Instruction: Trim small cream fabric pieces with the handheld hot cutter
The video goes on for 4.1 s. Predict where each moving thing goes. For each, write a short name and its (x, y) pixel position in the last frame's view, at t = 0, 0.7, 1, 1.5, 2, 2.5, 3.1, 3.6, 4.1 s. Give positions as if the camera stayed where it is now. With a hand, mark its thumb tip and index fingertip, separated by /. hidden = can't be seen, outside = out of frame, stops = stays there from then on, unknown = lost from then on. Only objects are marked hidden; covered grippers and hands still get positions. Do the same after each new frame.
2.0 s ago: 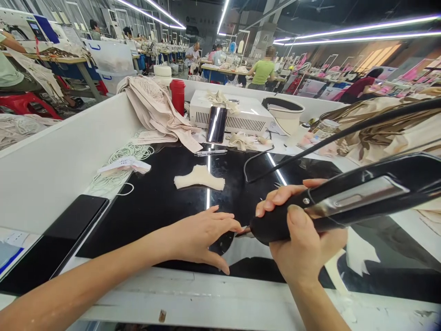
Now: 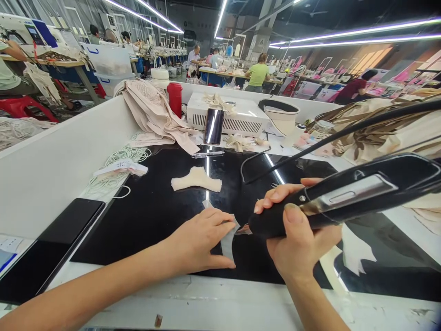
black handheld hot cutter: (342, 196) (349, 215) (352, 235) (387, 208) (368, 211) (385, 222) (389, 250) (416, 233) (392, 219)
thin translucent cream fabric piece: (227, 233) (226, 237) (226, 236) (241, 233) (244, 237) (241, 239) (241, 239) (241, 246) (239, 245)
left hand: (235, 273)/(239, 231) (231, 273)/(242, 230) (230, 274)/(241, 234) (228, 250)/(231, 246) (230, 260)/(236, 254) (231, 268)/(241, 253) (228, 270)/(243, 252) (233, 268)/(238, 256) (235, 270)/(248, 247)
right hand: (280, 199)/(303, 183) (287, 216)/(305, 196) (294, 235)/(308, 208) (323, 205)/(352, 193) (296, 213)/(319, 196) (312, 219)/(332, 199) (318, 246)/(333, 217) (337, 224)/(360, 204) (318, 215)/(344, 200)

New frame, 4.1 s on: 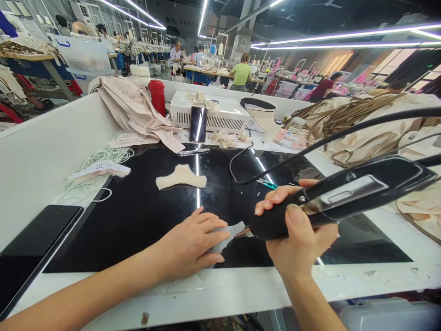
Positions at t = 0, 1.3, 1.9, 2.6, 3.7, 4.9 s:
black handheld hot cutter: (338, 197) (345, 193) (349, 194) (335, 165) stops
thin translucent cream fabric piece: (225, 237) (225, 237) (222, 239) (213, 240) (181, 172) (181, 175)
left hand: (221, 261)/(233, 238) (220, 258)/(231, 239) (218, 239)/(225, 223) (212, 225)/(211, 229) (179, 171)/(181, 162) (278, 251)/(278, 251)
right hand: (284, 200)/(304, 185) (294, 195)/(313, 181) (294, 197)/(314, 183) (237, 226)/(227, 213) (188, 185)/(185, 183) (307, 245)/(294, 247)

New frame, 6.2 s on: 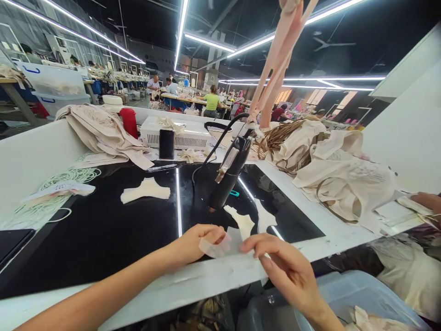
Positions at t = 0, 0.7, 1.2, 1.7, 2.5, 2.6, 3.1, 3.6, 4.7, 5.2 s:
thin translucent cream fabric piece: (225, 245) (188, 261) (177, 253) (172, 249) (176, 234) stops
thin translucent cream fabric piece: (265, 218) (265, 218) (265, 218) (265, 218) (265, 218) (265, 218) (264, 218) (264, 218) (315, 213) (251, 252)
left hand: (226, 228)/(229, 250) (196, 236)/(192, 240) (176, 234)/(172, 238) (175, 228)/(172, 233) (168, 215)/(168, 214) (167, 215)/(168, 213) (168, 215)/(166, 214) (173, 220)/(173, 218) (267, 236)/(267, 232) (245, 255)/(242, 248)
right hand: (260, 254)/(255, 261) (210, 253)/(204, 251) (196, 254)/(197, 262) (199, 249)/(196, 257) (264, 226)/(265, 230) (265, 225)/(263, 231) (272, 224)/(268, 228) (276, 224)/(272, 227) (329, 210)/(323, 210) (257, 244)/(250, 259)

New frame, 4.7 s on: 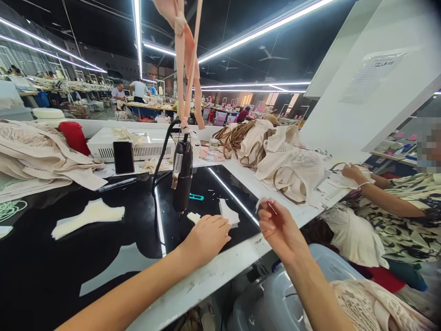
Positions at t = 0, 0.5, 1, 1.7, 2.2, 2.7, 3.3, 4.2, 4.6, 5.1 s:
thin translucent cream fabric piece: (124, 263) (124, 263) (124, 263) (124, 263) (124, 263) (124, 263) (124, 263) (133, 265) stops
thin translucent cream fabric piece: (263, 206) (194, 269) (137, 296) (115, 288) (99, 301) (66, 322) (105, 278) (121, 261) stops
left hand: (229, 237)/(230, 233) (194, 269)/(195, 260) (149, 291)/(147, 299) (107, 276)/(94, 300) (99, 270)/(95, 290) (71, 329)/outside (122, 268)/(128, 265) (121, 268)/(115, 279) (121, 270)/(115, 280) (125, 268)/(129, 269)
right hand: (270, 201)/(268, 202) (203, 254)/(201, 272) (164, 277)/(162, 282) (157, 266)/(164, 286) (136, 298)/(152, 317) (132, 282)/(127, 286) (126, 259)/(133, 272) (144, 261)/(139, 259) stops

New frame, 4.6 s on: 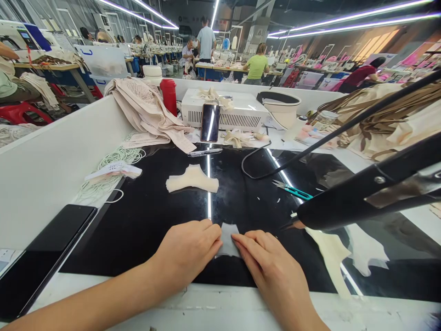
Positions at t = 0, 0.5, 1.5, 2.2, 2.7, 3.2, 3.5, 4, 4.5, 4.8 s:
black handheld hot cutter: (379, 186) (379, 186) (379, 186) (331, 175) (331, 174) (335, 171) (332, 170) (321, 171) (353, 174) (415, 207)
thin translucent cream fabric piece: (229, 242) (233, 242) (243, 248) stops
thin translucent cream fabric piece: (229, 240) (233, 240) (243, 247) stops
left hand: (217, 239)/(212, 246) (229, 245)/(228, 245) (239, 263)/(235, 249) (243, 265)/(233, 251) (243, 265)/(232, 252) (242, 262)/(234, 249) (242, 263)/(234, 249) (242, 263)/(234, 247) (241, 264)/(233, 250) (238, 262)/(239, 250)
right hand: (244, 243)/(234, 238) (243, 244)/(234, 238) (377, 219)/(415, 156) (279, 192)/(295, 164) (280, 189)/(297, 162) (281, 186)/(299, 162) (280, 188)/(294, 162) (273, 185)/(288, 160) (292, 187)/(305, 162) (344, 222)/(347, 184)

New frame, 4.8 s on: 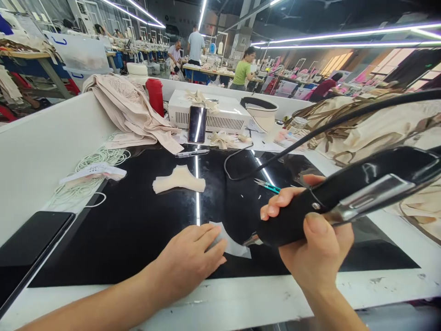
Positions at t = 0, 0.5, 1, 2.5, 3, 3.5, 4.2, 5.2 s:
black handheld hot cutter: (350, 196) (386, 213) (384, 221) (372, 218) (338, 199) (307, 199) (276, 201) (272, 210)
thin translucent cream fabric piece: (226, 242) (225, 241) (224, 239) (218, 233) hidden hidden (204, 248) (203, 256)
thin translucent cream fabric piece: (226, 241) (225, 240) (224, 238) (218, 232) hidden hidden (204, 247) (203, 254)
left hand: (223, 257)/(224, 246) (223, 258)/(226, 243) (224, 260)/(227, 241) (243, 268)/(245, 251) unknown
right hand: (305, 211)/(308, 180) (329, 223)/(332, 189) (327, 225)/(335, 195) (323, 226)/(331, 197) (294, 226)/(311, 206) (255, 219)/(279, 205) (228, 216)/(248, 187) (221, 227)/(242, 197)

